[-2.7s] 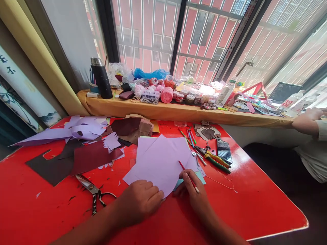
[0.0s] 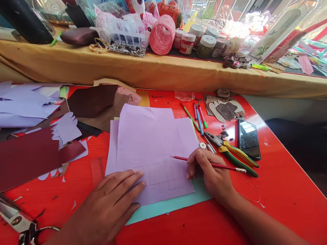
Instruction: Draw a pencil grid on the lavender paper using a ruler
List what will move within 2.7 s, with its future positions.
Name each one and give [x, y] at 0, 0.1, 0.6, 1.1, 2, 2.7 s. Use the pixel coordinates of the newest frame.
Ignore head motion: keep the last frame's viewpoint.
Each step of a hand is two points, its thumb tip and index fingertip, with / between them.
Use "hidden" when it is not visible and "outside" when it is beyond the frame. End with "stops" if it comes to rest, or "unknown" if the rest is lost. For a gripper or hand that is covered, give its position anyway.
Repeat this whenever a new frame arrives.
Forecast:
right hand: [195, 149]/[188, 167] [194, 149]/[184, 163] [191, 150]/[182, 164] [189, 150]/[182, 165] [188, 150]/[182, 165] [187, 153]/[180, 167]

